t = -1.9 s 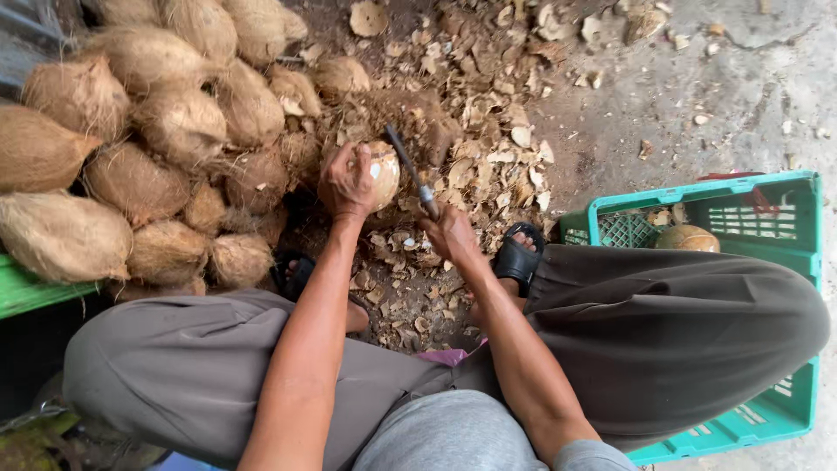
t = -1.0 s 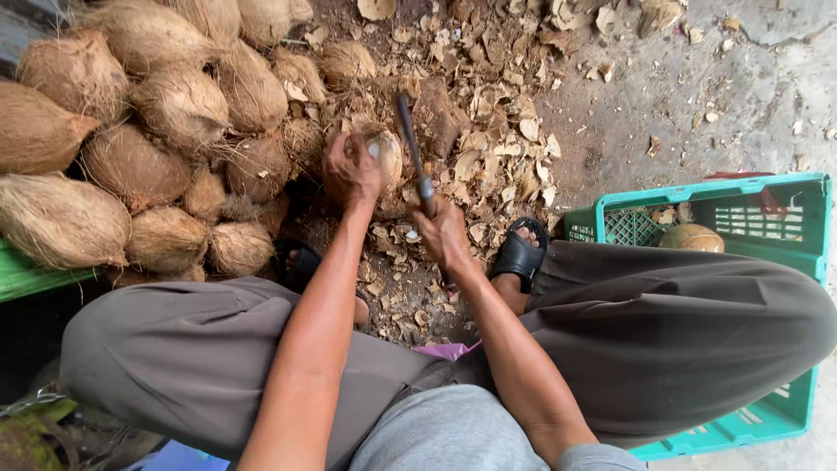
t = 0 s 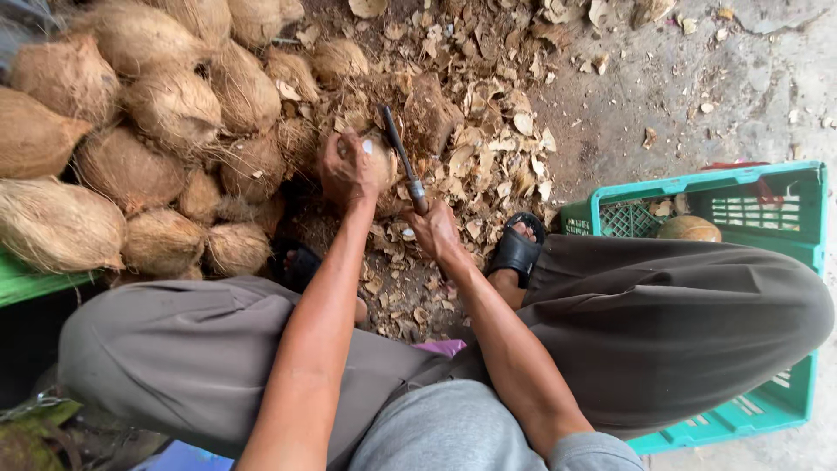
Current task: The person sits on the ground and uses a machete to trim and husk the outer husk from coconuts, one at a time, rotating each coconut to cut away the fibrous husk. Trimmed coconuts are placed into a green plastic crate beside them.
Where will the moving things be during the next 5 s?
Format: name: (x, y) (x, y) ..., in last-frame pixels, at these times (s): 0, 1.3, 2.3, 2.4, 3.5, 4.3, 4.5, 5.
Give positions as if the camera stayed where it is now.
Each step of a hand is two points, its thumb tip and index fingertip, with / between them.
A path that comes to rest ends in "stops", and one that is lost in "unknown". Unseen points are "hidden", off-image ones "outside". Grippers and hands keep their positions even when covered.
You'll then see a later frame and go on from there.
dark machete: (411, 179) (423, 165) (408, 188) (415, 188) (410, 186) (421, 183) (436, 160) (432, 173)
left hand: (351, 120)/(348, 134) (383, 130)/(338, 120) (353, 130)/(338, 130) (354, 132)/(339, 130) (346, 121)/(332, 137) stops
right hand: (403, 206)/(415, 222) (408, 194)/(419, 212) (411, 209)/(419, 227) (414, 216)/(423, 226) (409, 206)/(416, 225) (411, 210)/(428, 226) (417, 199)/(425, 217) (419, 207)/(431, 212)

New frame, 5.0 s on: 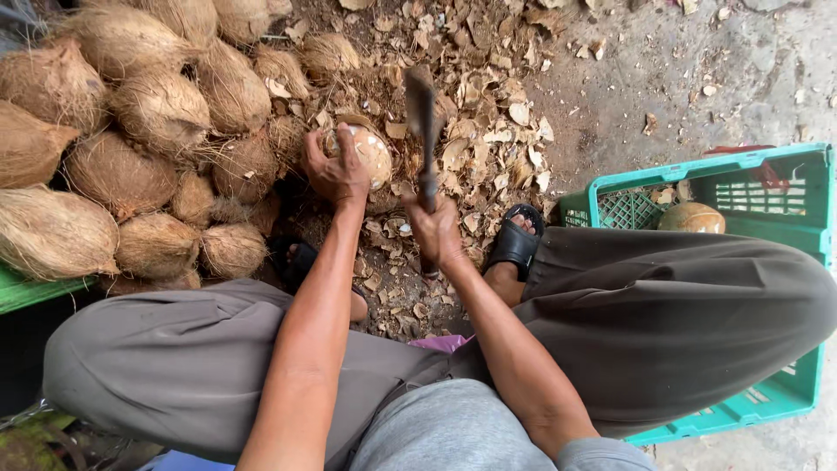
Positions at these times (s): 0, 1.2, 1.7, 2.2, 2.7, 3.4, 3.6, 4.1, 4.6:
dark machete: (428, 166) (395, 175) (423, 165) (422, 172) (394, 177) (407, 175) (423, 168) (414, 173) (407, 177)
left hand: (341, 121)/(326, 130) (334, 121)/(285, 118) (341, 121)/(292, 104) (341, 119)/(290, 105) (330, 115)/(287, 114) (335, 108)/(283, 93) (326, 135)/(274, 134) (332, 102)/(331, 125) (338, 111)/(334, 128)
right hand: (415, 201)/(428, 206) (401, 199)/(411, 215) (418, 201)/(432, 220) (420, 196)/(426, 215) (399, 200)/(408, 211) (401, 203)/(412, 222) (412, 198)/(429, 211) (407, 203)/(423, 219) (402, 206)/(413, 225)

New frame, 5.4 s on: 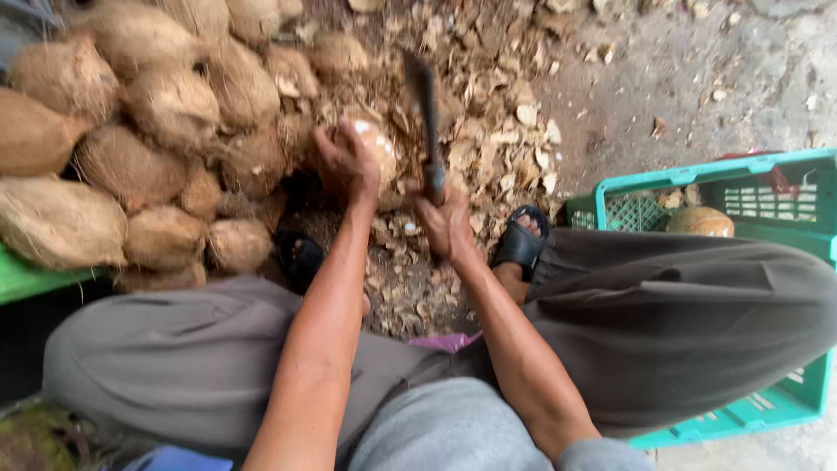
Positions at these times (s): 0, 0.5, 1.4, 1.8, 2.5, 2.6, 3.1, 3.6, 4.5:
dark machete: (433, 157) (422, 159) (412, 172) (452, 136) (437, 138) (428, 147) (418, 170) (449, 135) (421, 160)
left hand: (344, 111)/(337, 124) (351, 107)/(335, 120) (384, 126)/(313, 106) (398, 127)/(345, 109) (360, 114)/(346, 107) (362, 117)/(347, 111) (364, 126)/(354, 129) (354, 105)/(343, 125) (369, 120)/(331, 104)
right hand: (413, 190)/(421, 208) (414, 198)/(426, 210) (406, 208)/(418, 215) (441, 169)/(455, 182) (423, 176)/(439, 195) (415, 182)/(436, 201) (413, 195)/(422, 212) (429, 178)/(443, 199) (414, 195)/(424, 210)

